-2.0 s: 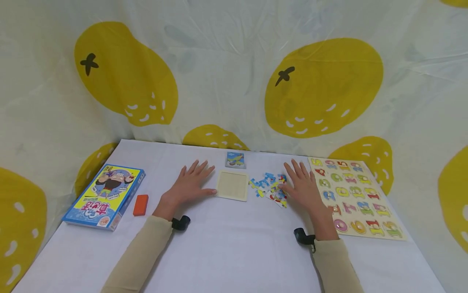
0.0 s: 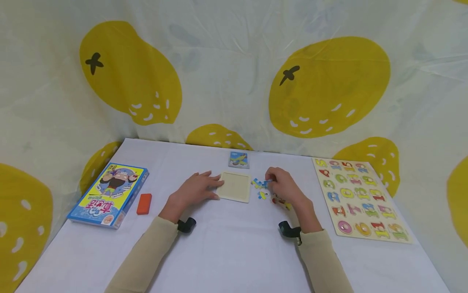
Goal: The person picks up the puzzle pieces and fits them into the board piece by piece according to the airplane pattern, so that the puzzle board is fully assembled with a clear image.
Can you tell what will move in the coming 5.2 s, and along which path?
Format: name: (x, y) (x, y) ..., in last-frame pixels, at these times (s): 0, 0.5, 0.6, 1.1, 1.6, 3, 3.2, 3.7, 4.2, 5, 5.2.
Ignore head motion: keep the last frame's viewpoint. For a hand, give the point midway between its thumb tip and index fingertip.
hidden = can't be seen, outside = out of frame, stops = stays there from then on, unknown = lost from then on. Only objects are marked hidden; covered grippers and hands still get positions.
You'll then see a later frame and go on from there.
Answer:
blue cloud corner puzzle piece: (265, 185) (247, 187) (245, 186) (236, 183) (233, 180) (227, 177) stops
right hand: (272, 182) (254, 182) (251, 182) (242, 181) (240, 178) (236, 180) (236, 180) (242, 179) (261, 177) (277, 177) (277, 177)

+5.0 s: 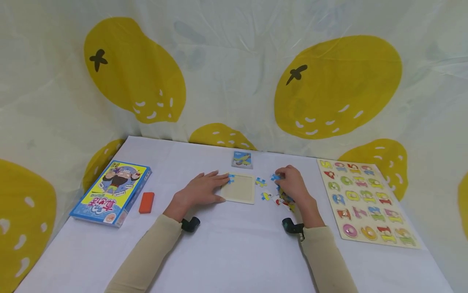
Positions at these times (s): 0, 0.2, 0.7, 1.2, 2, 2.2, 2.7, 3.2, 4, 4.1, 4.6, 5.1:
blue sky edge puzzle piece: (276, 177) (276, 177) (273, 176) (260, 177) (239, 180) stops
right hand: (281, 178) (281, 178) (282, 176) (267, 177) (247, 177) (244, 176) (245, 176) (245, 179) (248, 179) (247, 179) (247, 179) (258, 176)

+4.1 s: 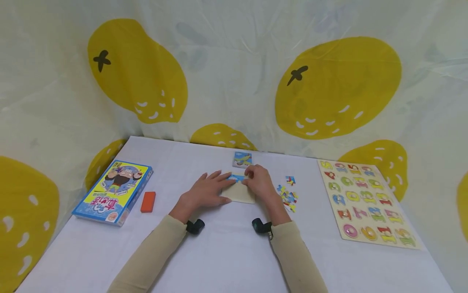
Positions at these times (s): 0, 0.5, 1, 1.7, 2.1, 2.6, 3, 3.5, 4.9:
blue and red corner puzzle piece: (290, 180) (290, 180) (290, 180) (291, 178) (292, 179) (293, 178) (282, 176) (258, 178) (250, 180)
right hand: (248, 179) (248, 179) (259, 176) (295, 177) (297, 180) (295, 181) (285, 178) (262, 179) (253, 180)

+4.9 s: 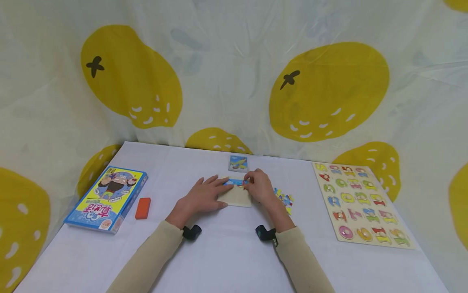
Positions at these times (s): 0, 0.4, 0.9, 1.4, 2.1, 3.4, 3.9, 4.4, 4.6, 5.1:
blue and yellow edge puzzle piece: (257, 185) (257, 185) (257, 185) (257, 185) (257, 185) (256, 185) (243, 191) (229, 190) stops
right hand: (249, 183) (249, 184) (248, 185) (250, 184) (273, 186) (263, 185) (250, 187) (236, 190) stops

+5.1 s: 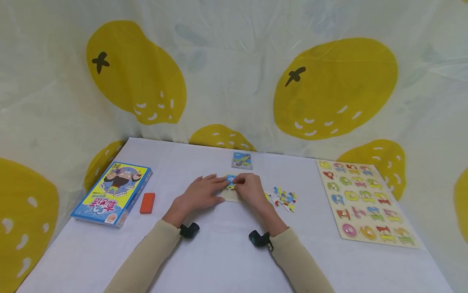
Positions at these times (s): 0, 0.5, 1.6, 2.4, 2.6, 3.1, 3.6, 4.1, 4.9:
right hand: (239, 185) (239, 186) (245, 183) (277, 182) (282, 186) (285, 193) (285, 193) (285, 193) (279, 182)

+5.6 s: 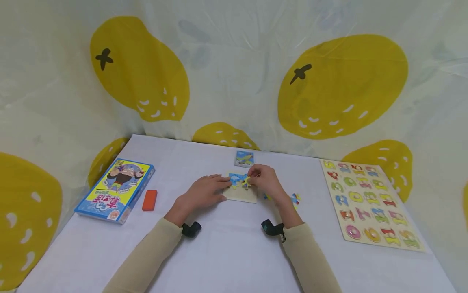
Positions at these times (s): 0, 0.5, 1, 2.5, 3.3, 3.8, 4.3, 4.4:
right hand: (253, 179) (247, 182) (249, 184) (252, 184) (276, 185) (293, 192) (298, 198) (298, 198)

